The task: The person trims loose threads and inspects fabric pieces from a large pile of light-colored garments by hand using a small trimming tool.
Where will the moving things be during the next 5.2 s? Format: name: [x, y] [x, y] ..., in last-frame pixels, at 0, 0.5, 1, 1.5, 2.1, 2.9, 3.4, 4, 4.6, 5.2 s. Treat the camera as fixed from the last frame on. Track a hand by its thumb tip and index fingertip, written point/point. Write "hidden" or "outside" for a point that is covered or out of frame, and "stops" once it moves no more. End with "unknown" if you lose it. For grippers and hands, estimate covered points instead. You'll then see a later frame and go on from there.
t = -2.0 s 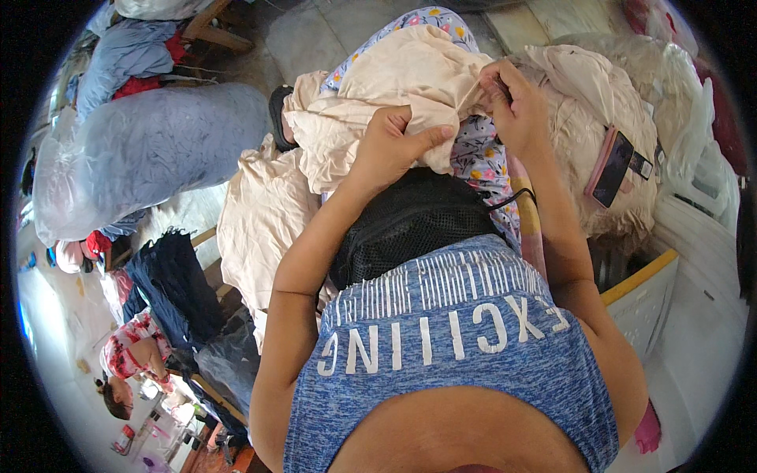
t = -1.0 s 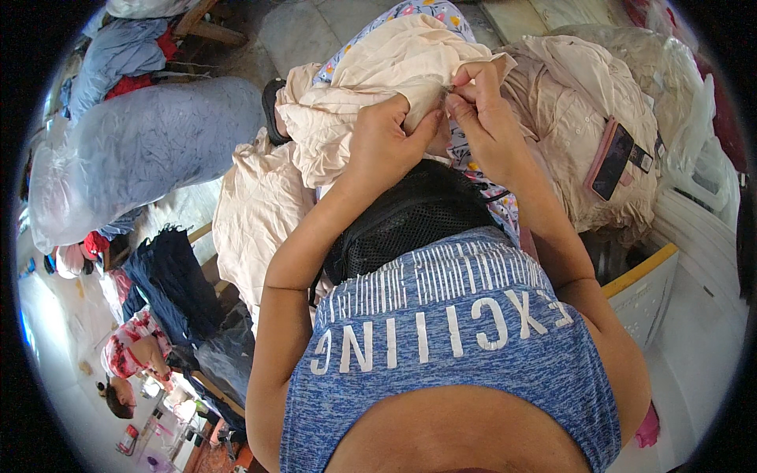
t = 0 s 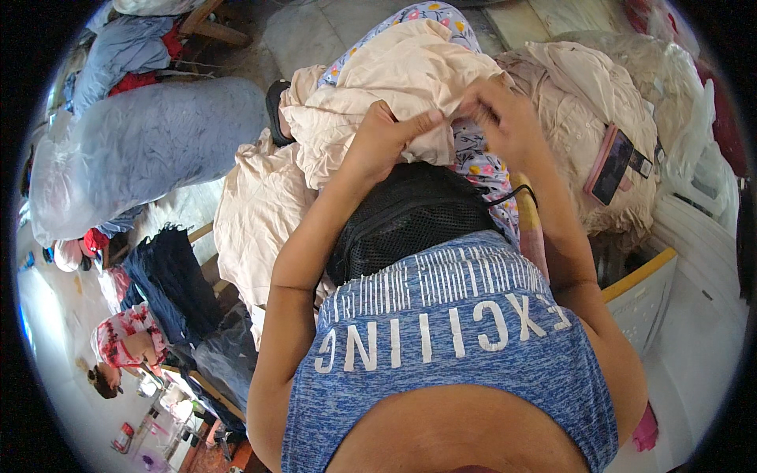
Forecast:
small black thread snips: [485, 112] [463, 102] [459, 98] [470, 103] [483, 96] [456, 110] [458, 102] [459, 102] [473, 104] [464, 98]
left hand: [437, 114]/[440, 111] [436, 108]/[439, 105] [438, 113]/[439, 109] [436, 111]/[439, 105] [442, 123]/[433, 125] [430, 109]/[435, 100] [431, 115]/[434, 100] [434, 114]/[438, 106] [429, 115]/[430, 106] [434, 114]/[436, 109]
right hand: [467, 106]/[471, 98] [463, 110]/[467, 91] [453, 104]/[460, 89] [454, 106]/[460, 83] [465, 89]/[465, 79] [446, 115]/[456, 100] [450, 104]/[462, 98] [453, 102]/[463, 96] [453, 97]/[457, 85] [453, 102]/[463, 81]

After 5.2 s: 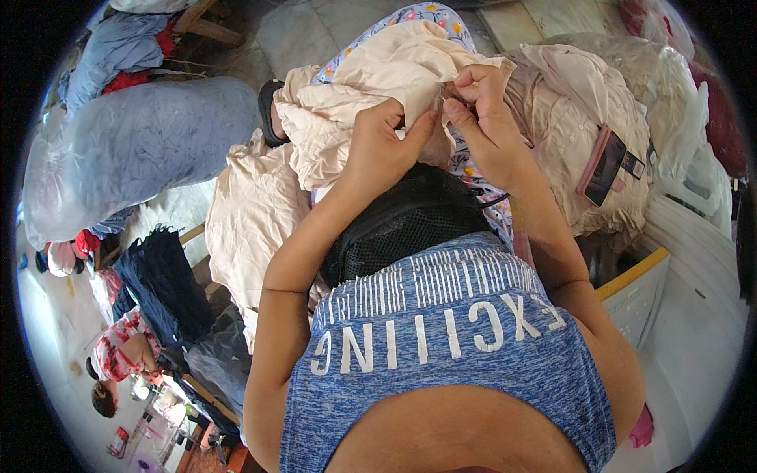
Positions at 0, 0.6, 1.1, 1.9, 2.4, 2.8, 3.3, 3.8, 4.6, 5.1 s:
small black thread snips: [461, 101] [457, 96] [483, 106] [495, 103] [469, 119] [513, 97] [490, 100] [527, 87] [459, 120] [525, 82]
left hand: [430, 116]/[432, 112] [431, 120]/[422, 124] [419, 104]/[427, 103] [419, 108]/[424, 105] [424, 109]/[426, 107] [418, 107]/[421, 107] [412, 112]/[405, 87] [410, 105]/[410, 111] [422, 114]/[424, 101] [419, 116]/[419, 105]
right hand: [450, 105]/[460, 83] [450, 100]/[459, 89] [450, 101]/[453, 87] [458, 96]/[462, 91] [447, 114]/[447, 100] [473, 92]/[482, 73] [458, 106]/[455, 98] [504, 89]/[503, 82] [438, 114]/[436, 99] [499, 74]/[502, 70]

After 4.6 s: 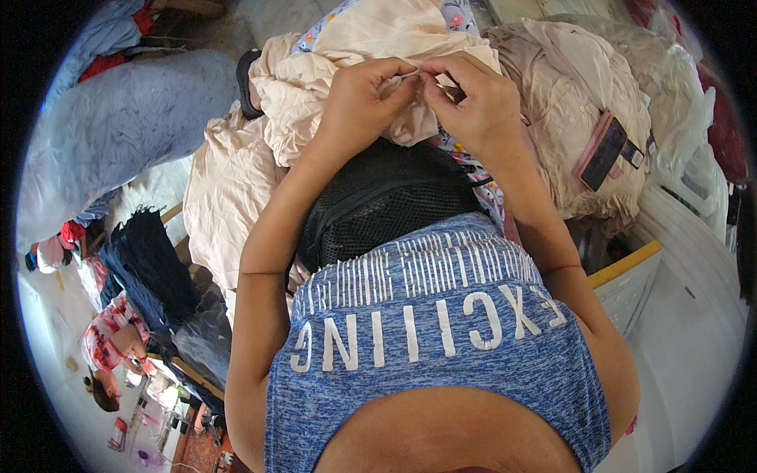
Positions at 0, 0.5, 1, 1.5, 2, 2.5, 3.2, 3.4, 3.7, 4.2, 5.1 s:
cream-colored garment: [364, 59] [360, 60] [367, 53] [368, 52] [375, 53] [359, 55] [375, 67] [384, 64] [399, 56] outside [273, 20]
small black thread snips: [453, 91] [530, 56] [490, 67] [474, 61] [523, 54] [470, 65] [417, 123] [444, 110] [512, 67] [635, 4] [655, 48]
left hand: [412, 84]/[415, 70] [408, 85]/[409, 74] [433, 76]/[420, 61] [425, 76]/[410, 69] [415, 76]/[407, 67] [413, 81]/[413, 74] [378, 37]/[396, 46] [375, 53]/[393, 46] [336, 98]/[351, 54] outside unknown
right hand: [429, 84]/[429, 67] [501, 45]/[505, 41] [467, 60]/[470, 49] [457, 55]/[465, 47] [499, 45]/[500, 39] [440, 69]/[440, 60] [401, 131]/[404, 115] [423, 115]/[422, 103] [492, 69]/[479, 59] outside [451, 5]/outside

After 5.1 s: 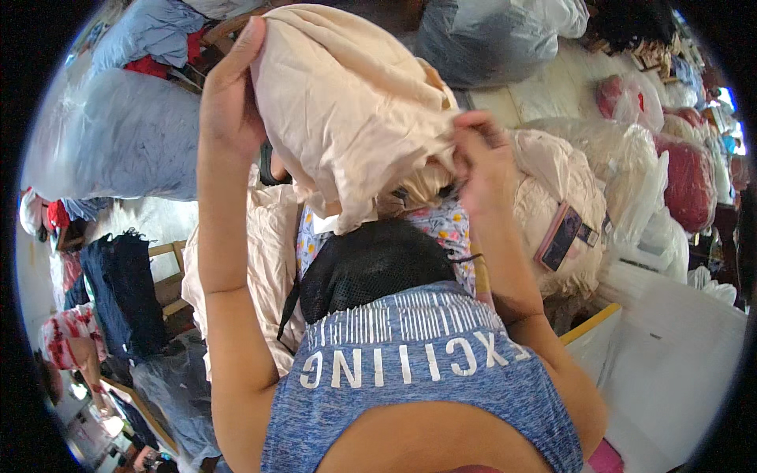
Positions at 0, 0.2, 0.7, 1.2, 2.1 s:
cream-colored garment: [352, 116] [393, 75] [404, 164] [402, 161] [394, 160]
small black thread snips: [579, 146] [579, 157] hidden hidden [489, 212]
left hand: [249, 23]/[292, 18] [180, 21]/outside [335, 188]/[330, 185] [339, 135]/[320, 124] [296, 154]/[304, 157]
right hand: [455, 129]/[460, 124] [620, 121]/[631, 111] [512, 200]/[515, 201] [471, 204]/[482, 219] [501, 167]/[499, 171]

